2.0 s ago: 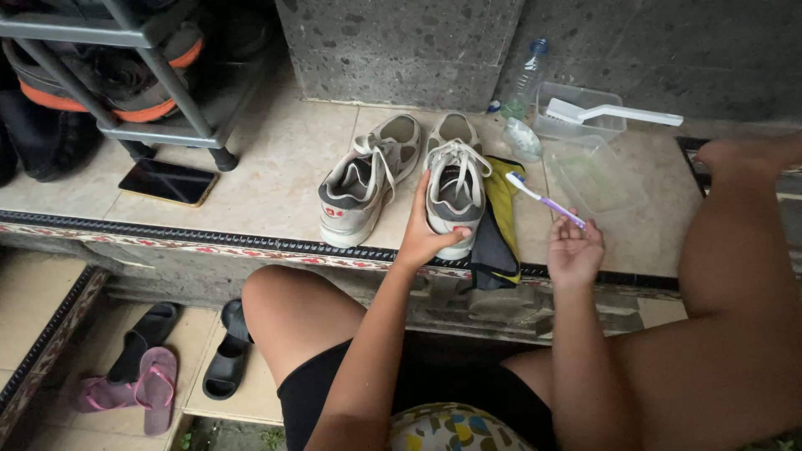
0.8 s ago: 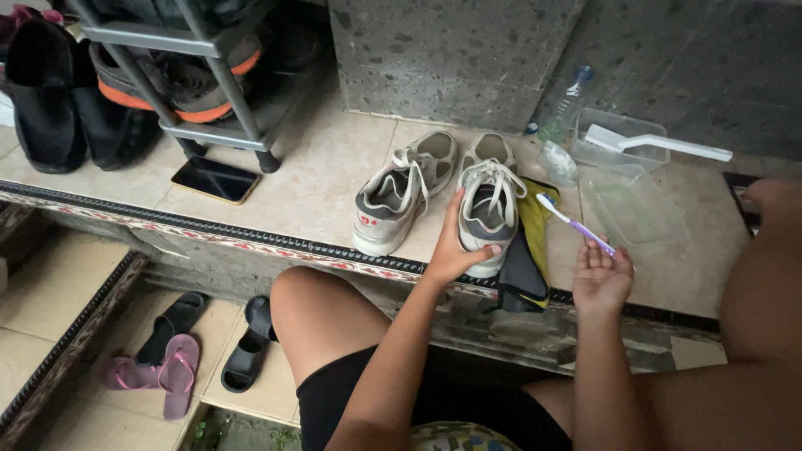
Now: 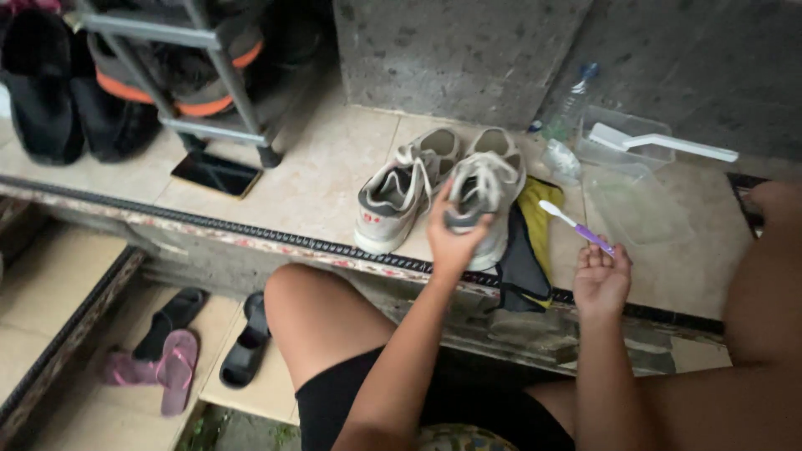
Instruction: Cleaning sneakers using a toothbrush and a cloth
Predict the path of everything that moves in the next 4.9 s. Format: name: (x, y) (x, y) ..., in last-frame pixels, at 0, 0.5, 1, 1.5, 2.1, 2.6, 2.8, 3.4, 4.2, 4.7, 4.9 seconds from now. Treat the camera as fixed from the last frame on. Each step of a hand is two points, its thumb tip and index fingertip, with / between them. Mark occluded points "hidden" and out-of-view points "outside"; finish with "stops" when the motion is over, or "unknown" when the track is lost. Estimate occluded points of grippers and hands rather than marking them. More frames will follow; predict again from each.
purple and white toothbrush: (580, 229) (553, 239) (546, 240) (547, 236) (557, 227) (545, 236) (551, 232) (548, 236) (567, 212) stops
yellow and gray cloth: (529, 247) (529, 247) (529, 247) (529, 247) (529, 247) (529, 247) (529, 247) (529, 247) (529, 247) (513, 220) (513, 225)
left hand: (494, 216)/(464, 199) (454, 209)/(441, 220) (445, 210)/(441, 211) (442, 210)/(439, 213) (441, 209)/(440, 216) (442, 210)/(439, 219) (440, 212)/(439, 219) (440, 209)/(439, 218) (436, 212)/(434, 221) (433, 212)/(432, 221) (435, 211)/(433, 215)
right hand: (618, 244)/(614, 251) (587, 239)/(591, 240) (587, 236)/(590, 239) (586, 234)/(592, 237) (595, 235)/(598, 240) (588, 234)/(590, 238) (591, 234)/(594, 238) (589, 234)/(593, 238) (522, 240)/(535, 234) (499, 217)/(505, 189) (501, 223)/(493, 200)

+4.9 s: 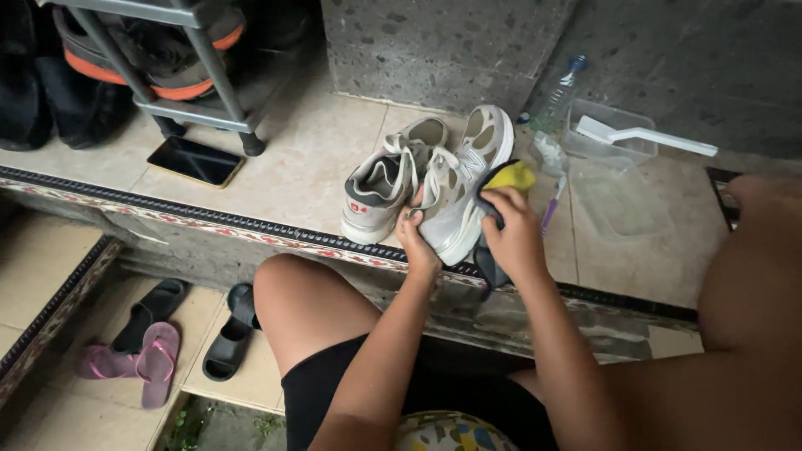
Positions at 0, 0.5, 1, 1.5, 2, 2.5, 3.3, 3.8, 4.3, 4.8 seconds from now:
yellow and gray cloth: (500, 219) (498, 235) (508, 223) (508, 228) (500, 230) (501, 231) (497, 229) (497, 229) (497, 229) (504, 237)
left hand: (422, 204)/(420, 208) (420, 210)/(419, 214) (427, 201)/(428, 201) (422, 214)/(427, 192) stops
right hand: (488, 217)/(481, 194) (508, 237)/(496, 228) (504, 230)/(489, 235) (491, 245)/(493, 247) (502, 224)/(487, 197) (490, 242)/(492, 210) (485, 242)/(495, 212) (485, 244)/(495, 215) (484, 244)/(496, 214) (473, 266)/(474, 234)

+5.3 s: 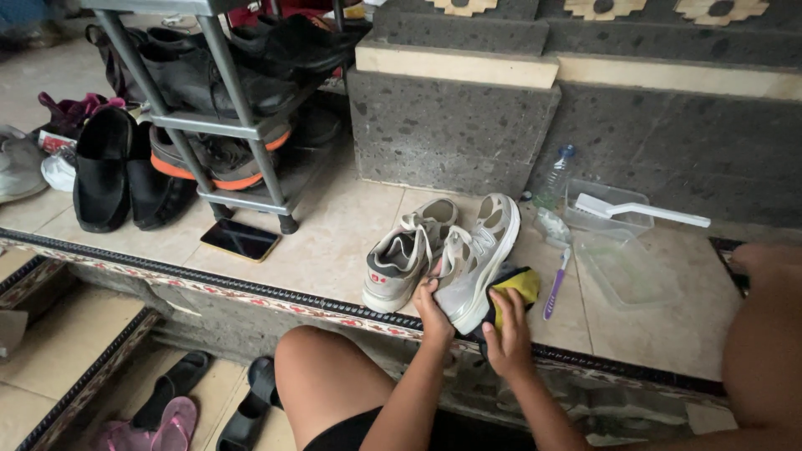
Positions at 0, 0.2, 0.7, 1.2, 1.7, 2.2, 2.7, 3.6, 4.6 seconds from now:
left hand: (437, 283)/(440, 259) (437, 283)/(441, 261) (435, 273)/(437, 276) (431, 270)/(433, 274) (433, 270)/(432, 276) (433, 273)/(434, 280) (434, 273)/(434, 281) (437, 271)/(442, 269) (441, 269)/(444, 259)
right hand: (488, 323)/(493, 292) (487, 324)/(492, 292) (477, 323)/(489, 289) (472, 323)/(487, 283) (470, 325)/(487, 283) (470, 327)/(486, 282) (470, 326)/(487, 282) (503, 289)/(494, 262) (503, 278)/(488, 254)

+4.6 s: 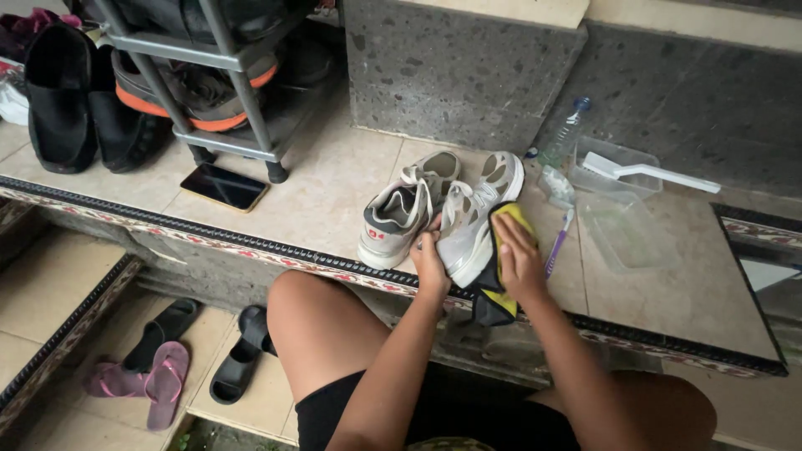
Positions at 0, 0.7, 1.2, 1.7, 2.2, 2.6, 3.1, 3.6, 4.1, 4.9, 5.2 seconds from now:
right hand: (505, 242)/(491, 215) (508, 235)/(494, 207) (494, 261)/(480, 235) (505, 249)/(494, 218) (504, 252)/(496, 219) (503, 251)/(495, 218) (494, 271)/(482, 238) (508, 245)/(492, 219) (512, 248)/(486, 226) (504, 245)/(486, 220) (503, 243)/(485, 218)

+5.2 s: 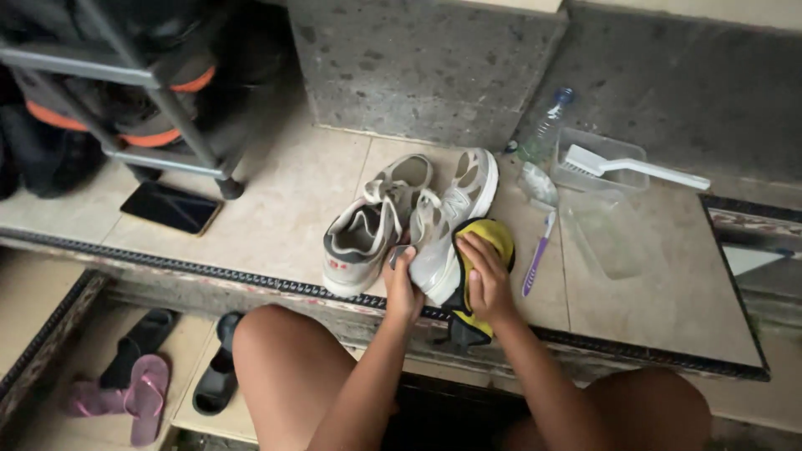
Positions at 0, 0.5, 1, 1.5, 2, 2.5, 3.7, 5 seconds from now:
right hand: (475, 270)/(457, 241) (477, 270)/(459, 240) (476, 271)/(457, 240) (477, 271)/(457, 240) (478, 271)/(458, 239) (476, 271)/(457, 239) (488, 253)/(470, 228) (466, 291)/(461, 261)

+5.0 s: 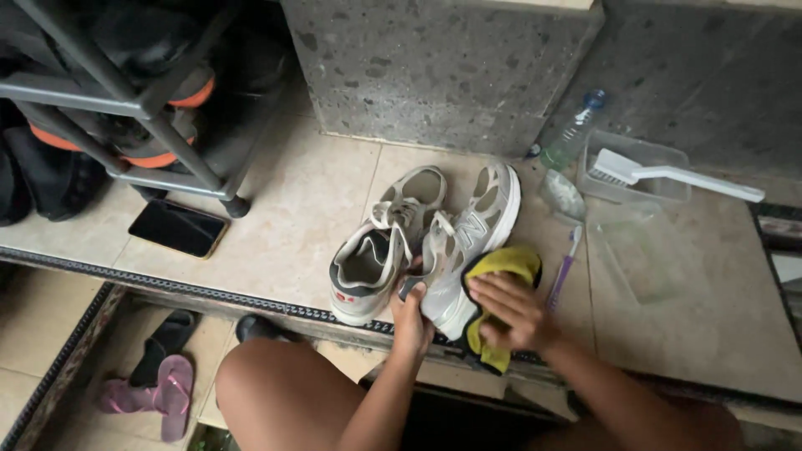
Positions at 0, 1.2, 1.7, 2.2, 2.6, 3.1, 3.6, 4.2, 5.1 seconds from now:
gray and white sneaker: (466, 247) (466, 246) (469, 245) (464, 248) (468, 251) (465, 248) (470, 249) (462, 254) (485, 241)
yellow and gray cloth: (497, 304) (495, 293) (500, 307) (494, 309) (523, 302) (494, 304) (536, 293) (521, 315) (520, 337)
left hand: (423, 278)/(420, 264) (426, 276)/(421, 260) (425, 280)/(420, 262) (424, 279)/(419, 270) (424, 282)/(418, 267) (423, 284)/(417, 262) (427, 279)/(420, 276) (411, 258)/(435, 253) (495, 277)/(458, 283)
right hand: (475, 328)/(470, 294) (469, 285)/(488, 233) (477, 310)/(478, 281) (486, 274)/(478, 261) (568, 262)/(561, 263) (481, 327)/(463, 309) (546, 282)/(543, 281) (504, 316)/(506, 296) (514, 223)/(522, 231)

